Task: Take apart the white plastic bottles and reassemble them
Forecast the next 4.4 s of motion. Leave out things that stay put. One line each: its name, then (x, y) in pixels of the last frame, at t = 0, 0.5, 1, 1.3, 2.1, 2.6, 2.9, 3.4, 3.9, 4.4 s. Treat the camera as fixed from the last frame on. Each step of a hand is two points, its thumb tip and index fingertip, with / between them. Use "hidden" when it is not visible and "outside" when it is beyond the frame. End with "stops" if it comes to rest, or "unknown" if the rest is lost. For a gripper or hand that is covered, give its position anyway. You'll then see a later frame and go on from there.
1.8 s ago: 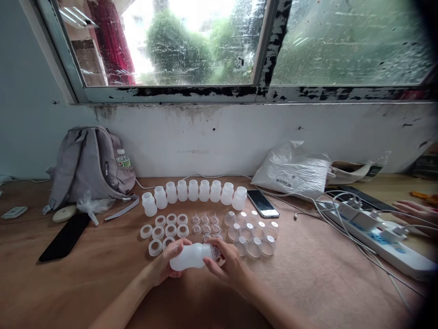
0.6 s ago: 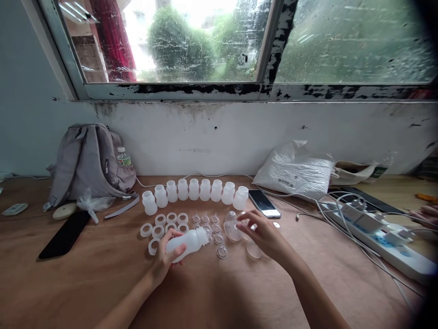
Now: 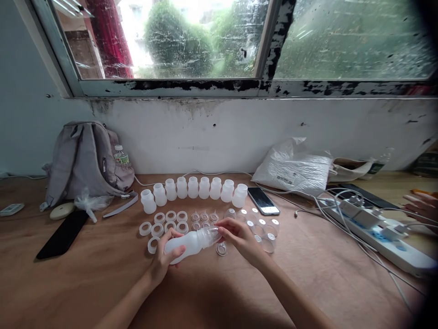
white plastic bottle: (183, 247) (182, 249) (198, 262) (159, 219) (135, 211) stops
white screw ring with teat: (205, 238) (203, 241) (209, 242) (156, 202) (132, 200) stops
clear bottle cap: (213, 235) (207, 238) (214, 235) (155, 197) (130, 197) stops
white screw ring: (168, 242) (168, 242) (168, 242) (168, 242) (168, 242) (168, 242) (172, 242) (171, 243) (194, 254) (196, 254)
clear silicone teat: (221, 249) (221, 249) (221, 249) (221, 249) (221, 249) (221, 249) (218, 244) (199, 253) stops
left hand: (184, 245)/(181, 243) (185, 248)/(180, 245) (200, 262)/(201, 263) (165, 224)/(160, 219) (143, 214)/(132, 208) (172, 237)/(168, 239) (181, 244)/(179, 241) (176, 243)/(177, 233) (195, 266)/(196, 253) (199, 264)/(202, 251)
right hand: (219, 229)/(215, 228) (214, 234)/(216, 237) (221, 225)/(213, 220) (222, 225)/(216, 224) (217, 232)/(212, 229) (216, 233)/(220, 234) (222, 245)/(218, 240) (208, 254)/(203, 251) (208, 258)/(201, 250) (213, 253)/(204, 243)

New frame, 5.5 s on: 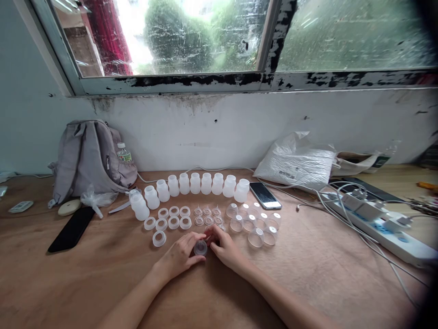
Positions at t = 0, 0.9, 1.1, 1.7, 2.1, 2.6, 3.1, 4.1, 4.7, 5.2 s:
white plastic bottle: (152, 197) (152, 197) (152, 197) (152, 197) (152, 197) (152, 197) (152, 197) (152, 197) (163, 199) (197, 235)
white screw ring: (201, 248) (198, 246) (198, 246) (204, 243) (203, 244) (203, 244) (198, 241) (196, 232) (198, 234) (209, 225)
clear silicone teat: (201, 247) (200, 243) (199, 243) (204, 244) (203, 246) (204, 246) (198, 243) (201, 232) (205, 234) (215, 226)
left hand: (204, 259)/(207, 238) (195, 239)/(197, 243) (196, 237)/(198, 241) (201, 244)/(205, 238) (203, 250)/(204, 243) (201, 249)/(204, 243) (193, 243)/(199, 237) (169, 208)/(157, 194) (164, 200)/(162, 196) (198, 237)/(196, 227)
right hand: (215, 244)/(207, 237) (212, 251)/(202, 242) (205, 250)/(202, 244) (207, 241)/(208, 240) (208, 245)/(208, 242) (208, 245)/(207, 242) (204, 245)/(203, 244) (208, 236)/(206, 240) (211, 236)/(207, 238) (219, 228)/(216, 226)

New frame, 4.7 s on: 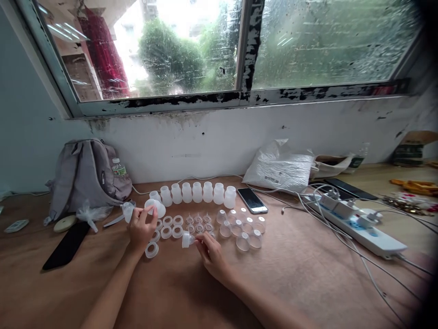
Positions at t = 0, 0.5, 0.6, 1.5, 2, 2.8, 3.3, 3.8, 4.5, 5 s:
white plastic bottle: (155, 209) (185, 241) (184, 238) (185, 239) (185, 243) (184, 246) (185, 248) (186, 249) (187, 252) (189, 254)
white screw ring: (186, 240) (196, 231) (197, 232) (196, 233) (198, 236) (198, 240) (198, 242) (199, 243) (197, 237) (198, 235)
clear silicone teat: (192, 240) (201, 232) (202, 232) (202, 233) (205, 233) (204, 237) (204, 239) (204, 240) (202, 231) (203, 229)
left hand: (155, 210)/(153, 207) (186, 244)/(184, 234) (191, 243)/(181, 225) (185, 244)/(187, 228) (188, 252)/(191, 231) (188, 257)/(193, 235) (188, 259)/(193, 236) (189, 261)/(194, 238) (194, 252)/(199, 249) (194, 245)/(200, 252)
right hand: (198, 242)/(195, 244) (206, 233)/(204, 232) (206, 234)/(204, 232) (207, 232)/(206, 234) (211, 231)/(209, 234) (206, 230)/(216, 241) (204, 232)/(212, 243) (203, 233)/(214, 242) (200, 239)/(195, 228) (202, 236)/(196, 223)

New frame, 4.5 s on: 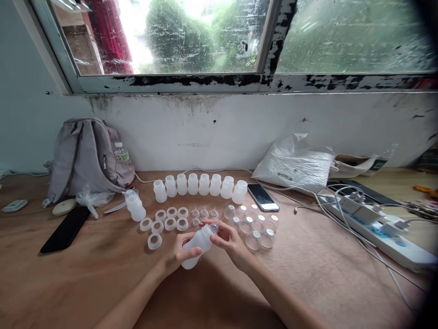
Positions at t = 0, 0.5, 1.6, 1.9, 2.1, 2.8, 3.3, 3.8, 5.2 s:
white plastic bottle: (196, 249) (200, 252) (194, 234) (194, 234) (196, 233) (197, 230) (205, 230) (197, 252) (146, 206)
white screw ring: (207, 234) (209, 232) (203, 226) (205, 226) (208, 228) (208, 230) (211, 221) (195, 234) (144, 190)
clear silicone teat: (213, 228) (213, 225) (208, 223) (211, 223) (213, 225) (213, 229) (214, 217) (194, 227) hidden
clear bottle cap: (235, 224) (235, 224) (229, 210) (215, 222) (214, 224) (213, 229) (214, 217) (194, 227) hidden
left hand: (204, 250)/(207, 246) (204, 242)/(208, 250) (202, 240)/(194, 222) (201, 241)/(196, 223) (202, 244)/(198, 225) (202, 249)/(199, 232) (202, 244)/(203, 223) (199, 256)/(190, 237) (147, 186)/(147, 181)
right hand: (211, 236)/(205, 224) (214, 233)/(206, 219) (239, 209)/(234, 199) (223, 220)/(218, 212) (222, 223)/(217, 215) (218, 226)/(217, 227) (217, 228)/(219, 208) (215, 237)/(212, 223) (223, 231)/(218, 225)

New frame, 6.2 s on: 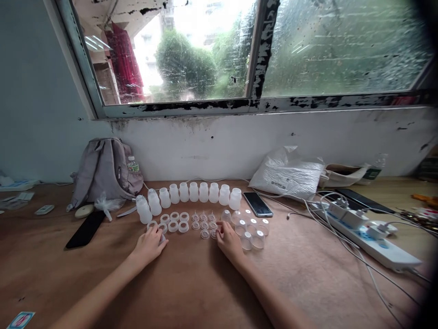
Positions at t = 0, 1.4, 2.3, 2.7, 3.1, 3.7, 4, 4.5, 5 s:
white screw ring: (162, 239) (199, 250) (205, 236) (209, 234) (208, 237) (208, 240) (208, 241) (206, 238) (203, 233)
clear silicone teat: (214, 234) (201, 249) (205, 237) (209, 236) (209, 238) (209, 241) (209, 242) (206, 240) (202, 233)
left hand: (166, 240)/(162, 239) (205, 256)/(204, 245) (201, 226)/(203, 230) (206, 234)/(208, 231) (207, 239)/(208, 234) (206, 243)/(208, 240) (207, 245)/(208, 241) (204, 241)/(205, 238) (201, 232)/(203, 233)
right hand: (219, 230)/(215, 226) (212, 232)/(209, 234) (208, 236)/(208, 234) (211, 232)/(211, 232) (211, 238)/(211, 236) (212, 242)/(214, 240) (213, 242)/(215, 241) (210, 240)/(210, 240) (209, 231)/(206, 233)

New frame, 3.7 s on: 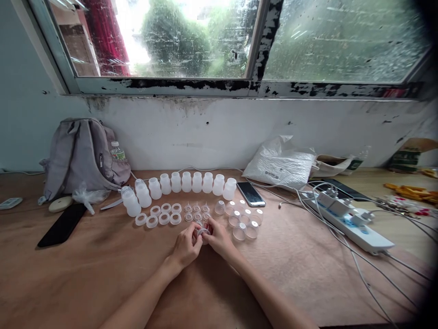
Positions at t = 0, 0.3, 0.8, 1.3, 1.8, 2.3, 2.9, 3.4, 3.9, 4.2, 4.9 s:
white screw ring: (203, 232) (203, 233) (200, 230) (197, 226) (196, 228) (196, 223) (199, 222) (202, 217) (203, 218) (198, 221) (199, 223)
clear silicone teat: (203, 233) (203, 234) (200, 231) (196, 225) (197, 228) (200, 224) (202, 223) (207, 218) (208, 220) (205, 219) (206, 223)
white plastic bottle: (155, 188) (155, 188) (155, 188) (155, 188) (155, 188) (155, 188) (162, 186) (190, 230) (192, 227) (188, 225) (187, 227)
left hand: (201, 236)/(203, 233) (201, 237)/(203, 234) (198, 234)/(200, 230) (196, 224)/(197, 225) (195, 220)/(194, 229) (189, 207)/(187, 202) (164, 188)/(164, 187) (185, 222)/(189, 222) (200, 235)/(193, 217) (188, 230)/(190, 214) (184, 231)/(192, 218)
right hand: (206, 234)/(208, 232) (207, 234)/(210, 232) (205, 232)/(205, 232) (204, 224)/(200, 226) (200, 231)/(201, 236) (205, 228)/(205, 232) (206, 226)/(206, 229) (212, 222)/(209, 221) (214, 222)/(211, 218) (211, 224)/(207, 220) (211, 223)/(210, 226)

